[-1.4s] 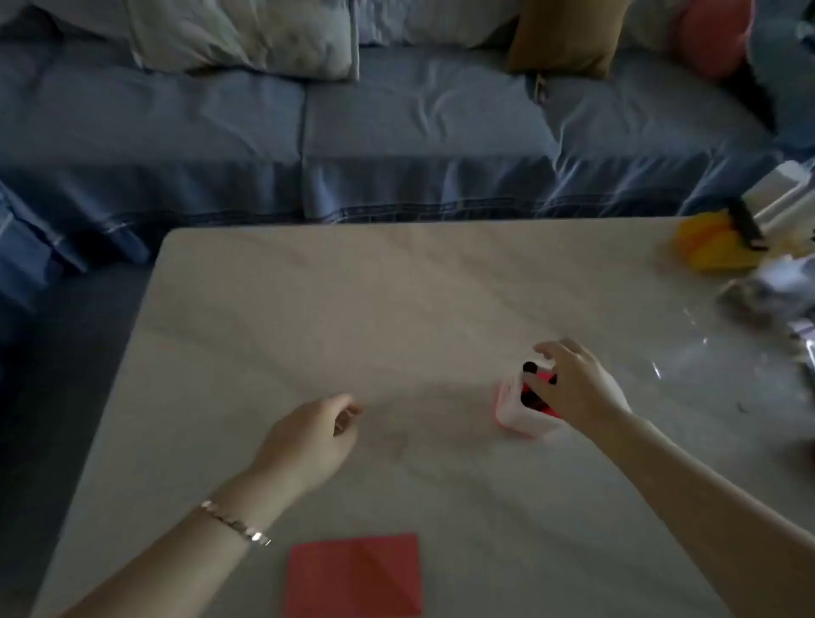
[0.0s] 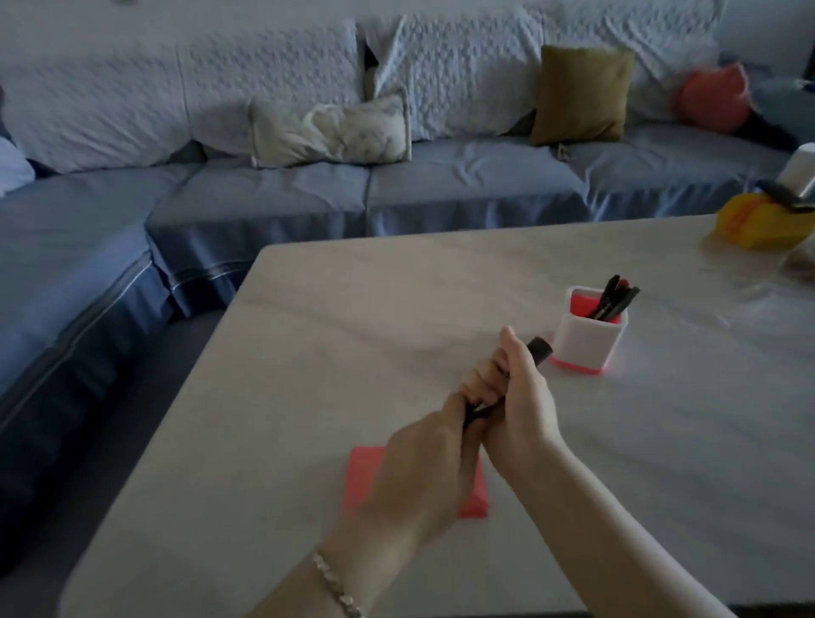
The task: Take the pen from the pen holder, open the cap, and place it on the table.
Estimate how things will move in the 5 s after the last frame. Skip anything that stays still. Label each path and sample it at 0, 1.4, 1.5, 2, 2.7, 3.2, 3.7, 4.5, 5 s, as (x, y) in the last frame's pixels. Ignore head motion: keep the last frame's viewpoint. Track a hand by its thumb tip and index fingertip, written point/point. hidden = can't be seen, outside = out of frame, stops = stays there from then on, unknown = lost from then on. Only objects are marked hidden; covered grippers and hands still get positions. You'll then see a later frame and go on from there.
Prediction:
thick black marker with white label: (507, 378) (451, 374) (430, 367) (327, 405) (336, 399) stops
wide black marker cap: (469, 414) (377, 469) (361, 459) (308, 407) (312, 414) stops
slim gray pen: hidden hidden hidden hidden hidden (606, 295) (524, 316) (429, 373) (422, 362)
small gray pen cap: hidden hidden hidden hidden hidden hidden (467, 367) (404, 425) (359, 426)
left hand: (481, 398)/(481, 389) (426, 515)/(409, 443) (419, 511)/(397, 426) (296, 406)/(301, 394) (425, 361)/(427, 362) (459, 376)/(466, 380) (495, 367)/(489, 345) (415, 421)/(411, 445) (399, 412)/(375, 426)
right hand: (498, 328)/(514, 373) (447, 363)/(442, 367) (428, 360)/(424, 362) (323, 401)/(333, 406) (566, 327)/(565, 314) (611, 294)/(613, 306) (549, 310)/(540, 306) (424, 390)/(422, 421) (433, 371)/(428, 392)

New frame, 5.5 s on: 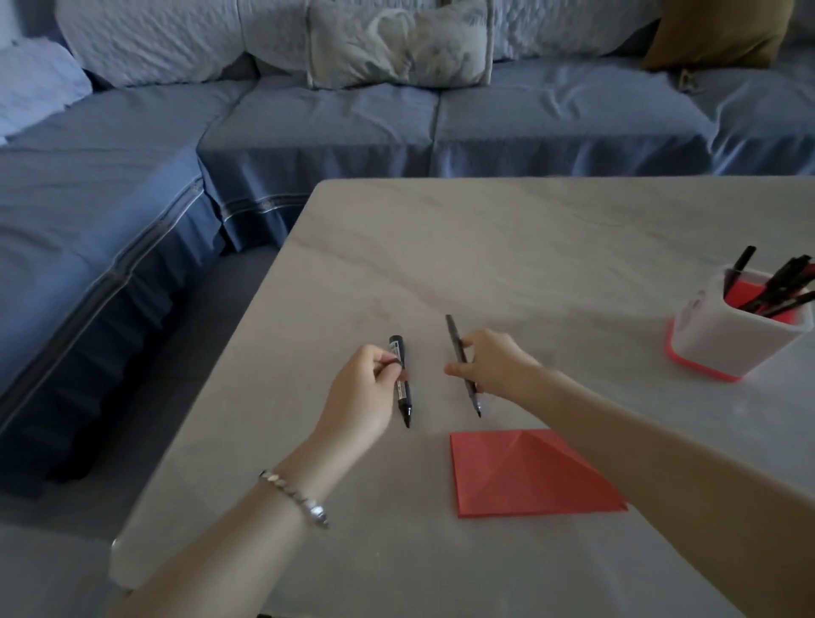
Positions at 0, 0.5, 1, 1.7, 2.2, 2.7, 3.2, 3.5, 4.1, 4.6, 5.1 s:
small gray pen cap: (396, 366) hidden hidden (447, 384) stops
thin black marker pen: hidden hidden outside hidden (681, 396) (693, 432) (617, 377) (537, 365) (590, 350) stops
black pen cap: hidden hidden hidden (618, 355) (534, 424) (486, 402) (451, 387) (446, 371) hidden hidden hidden
thin black marker pen: hidden hidden hidden (806, 299) (806, 299) (806, 299) (806, 299) (806, 299) (806, 299) (802, 301) (645, 347)
left hand: (391, 363)/(399, 364) (447, 367)/(443, 367) (520, 363)/(509, 365) (572, 376)/(567, 332) (561, 428)/(538, 422) (573, 433)/(560, 441) (443, 386)/(467, 376) (444, 367)/(458, 362) (498, 361)/(494, 355) (551, 366)/(556, 361) (601, 375)/(598, 339)
right hand: (443, 365)/(462, 356) (573, 387)/(570, 373) (813, 281)/outside (692, 355)/(678, 344) (558, 378)/(556, 407) (553, 402)/(554, 429) (544, 361)/(544, 376) (498, 366)/(518, 376) (726, 295)/(722, 282) (810, 287)/(793, 289) (697, 318)/(697, 326)

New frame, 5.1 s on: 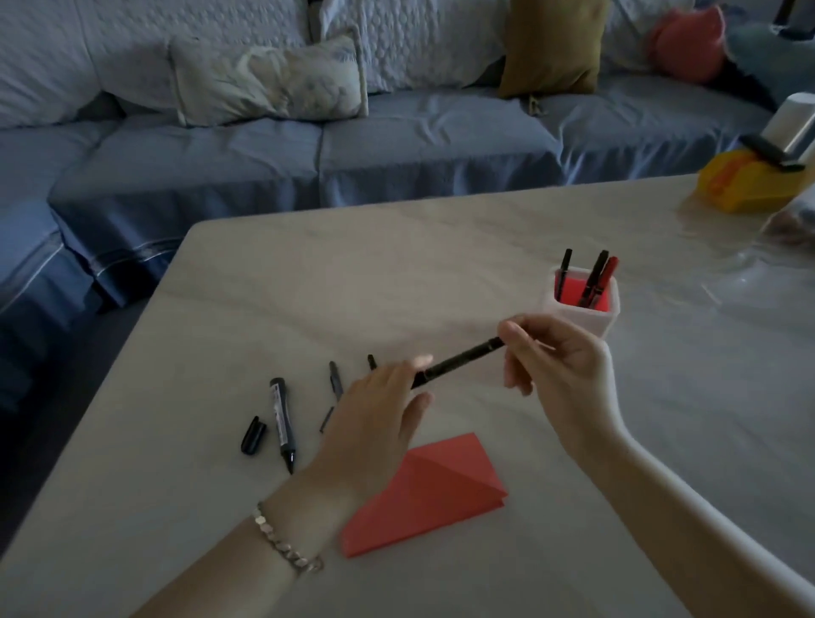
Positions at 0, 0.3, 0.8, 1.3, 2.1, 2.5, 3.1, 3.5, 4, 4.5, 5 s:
thin black marker pen: (463, 358) (446, 388) (439, 407) (459, 374) (444, 362) stops
black pen cap: (419, 380) (404, 420) (392, 453) (375, 375) hidden hidden (417, 396) stops
thin black marker pen: (593, 278) (593, 278) (593, 278) (593, 278) (593, 278) (589, 278) (408, 378) (446, 409) (507, 375) (493, 383) (495, 377)
black pen cap: hidden hidden hidden hidden hidden hidden (427, 431) (429, 412) (431, 392) (432, 375) (451, 382)
left hand: (438, 389)/(438, 354) (413, 416)/(432, 401) (438, 438)/(432, 429) (389, 372)/(395, 374) (423, 378)/(410, 376) (423, 361)/(424, 354) (413, 381)/(436, 401) (421, 432)/(429, 451) (415, 416)/(421, 401) (440, 371)/(442, 366) (486, 372)/(477, 362)
right hand: (499, 324)/(497, 333) (414, 392)/(409, 402) (413, 407)/(414, 421) (442, 373)/(448, 357) (600, 257)/(616, 228) (585, 260)/(587, 255) (440, 439)/(426, 407) (415, 416)/(413, 436) (493, 369)/(486, 383) (478, 375)/(492, 375) (607, 268)/(619, 254)

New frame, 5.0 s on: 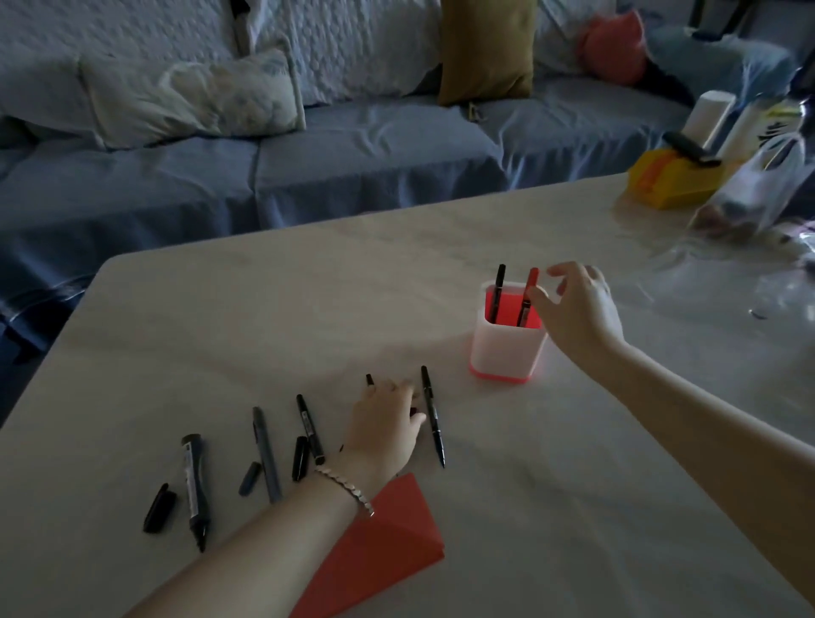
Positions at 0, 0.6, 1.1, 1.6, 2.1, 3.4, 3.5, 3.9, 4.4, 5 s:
black pen cap: (385, 420) (411, 423) stops
red and black marker pen: (526, 299) (479, 341) (368, 434) (395, 454) (499, 405) (495, 437) stops
red pen cap: (531, 282) (500, 362) hidden hidden hidden (466, 438) stops
thin black marker pen: (497, 294) (497, 294) (497, 294) (497, 294) (497, 294) (499, 294) (500, 294) (507, 356) (348, 541) (332, 602)
black pen cap: hidden hidden hidden hidden hidden hidden hidden (447, 382) (272, 580) outside
left hand: (423, 403)/(414, 391) (391, 393)/(420, 423) (334, 469)/(351, 497) (363, 493)/(374, 494) (335, 459)/(341, 470) (446, 408)/(449, 404) (425, 406)/(436, 407) (398, 418)/(398, 380) (294, 565)/(306, 531) outside/(300, 595)
right hand: (536, 282)/(549, 266) (463, 368)/(463, 345) (340, 469)/(341, 462) (356, 456)/(359, 490) (483, 405)/(480, 412) (494, 276)/(511, 286) (499, 281)/(505, 291) (543, 321)/(533, 333) (308, 521)/(302, 558) (285, 581)/outside

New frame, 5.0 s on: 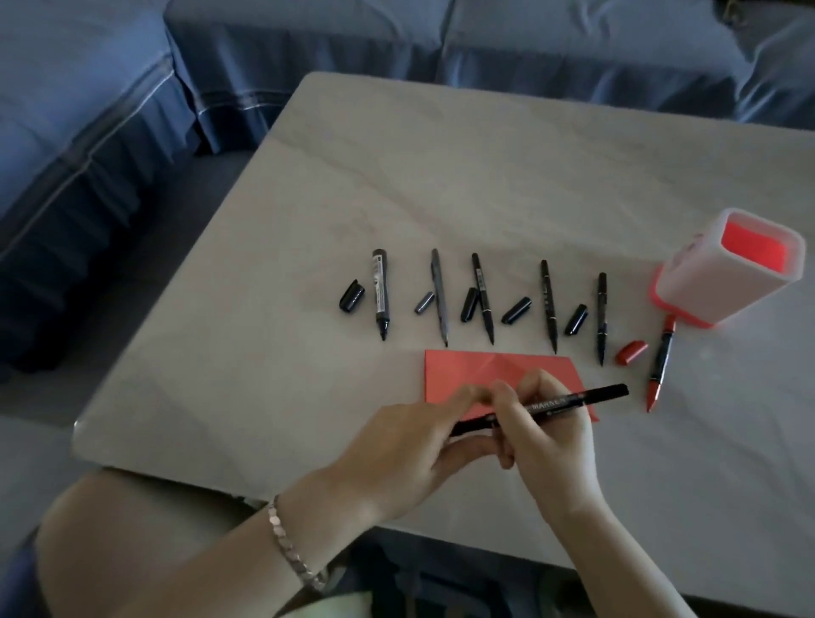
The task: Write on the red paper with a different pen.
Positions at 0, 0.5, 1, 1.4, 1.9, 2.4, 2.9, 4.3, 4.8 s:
thin black marker pen: (540, 409) (560, 405) (570, 414) (507, 361) (503, 367) (495, 362) (496, 365) (502, 365) (588, 339)
black pen cap: (469, 426) (328, 348) (313, 352) stops
left hand: (509, 442)/(507, 395) (326, 352)/(326, 346) (436, 433)/(441, 403) (435, 445)/(440, 410) (435, 424)/(434, 398) (435, 426)/(445, 392) (432, 427)/(445, 396) (433, 427)/(445, 397) (432, 434)/(440, 407)
right hand: (495, 380)/(511, 416) (534, 372)/(527, 389) (533, 379)/(510, 378) (453, 335)/(464, 355) (462, 346)/(470, 378) (454, 344)/(466, 374) (457, 349)/(468, 377) (462, 360)/(475, 382) (541, 312)/(551, 342)

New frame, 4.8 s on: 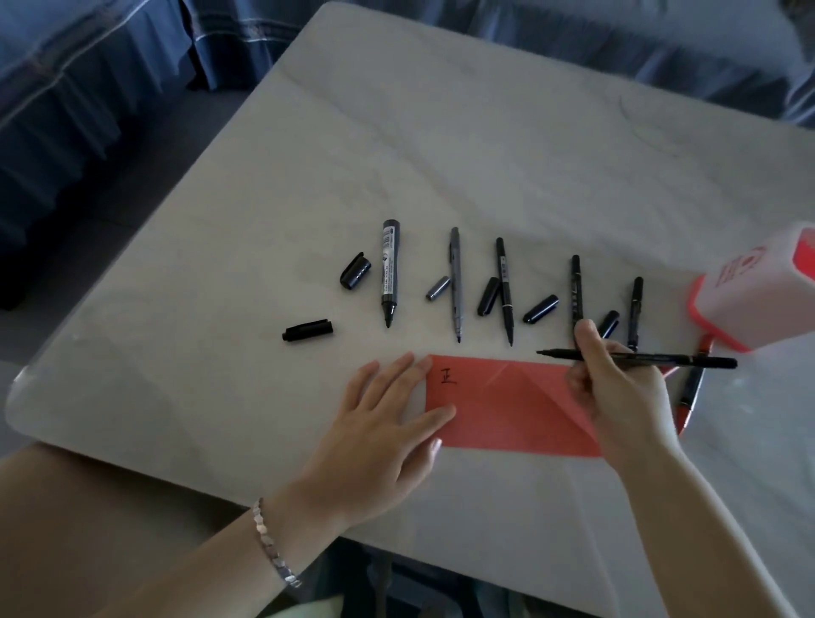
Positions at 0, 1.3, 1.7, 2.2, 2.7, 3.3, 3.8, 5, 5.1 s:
thick black marker with white label: (390, 271) (386, 272) (440, 217) (587, 389) (544, 377) (545, 381) (548, 383) (577, 385) (608, 386)
thin black marker pen: (638, 358) (329, 290) stops
left hand: (434, 441)/(445, 410) (423, 452)/(438, 419) (421, 450)/(436, 416) (448, 437)/(435, 427) (451, 434)/(462, 403) stops
right hand: (579, 316)/(588, 354) (389, 276)/(408, 295) (430, 221)/(440, 244) (530, 369)/(526, 357) (502, 345)/(507, 378) (507, 351)/(513, 382) (506, 354)/(510, 385) (537, 352)/(542, 380) (558, 350)/(563, 374)

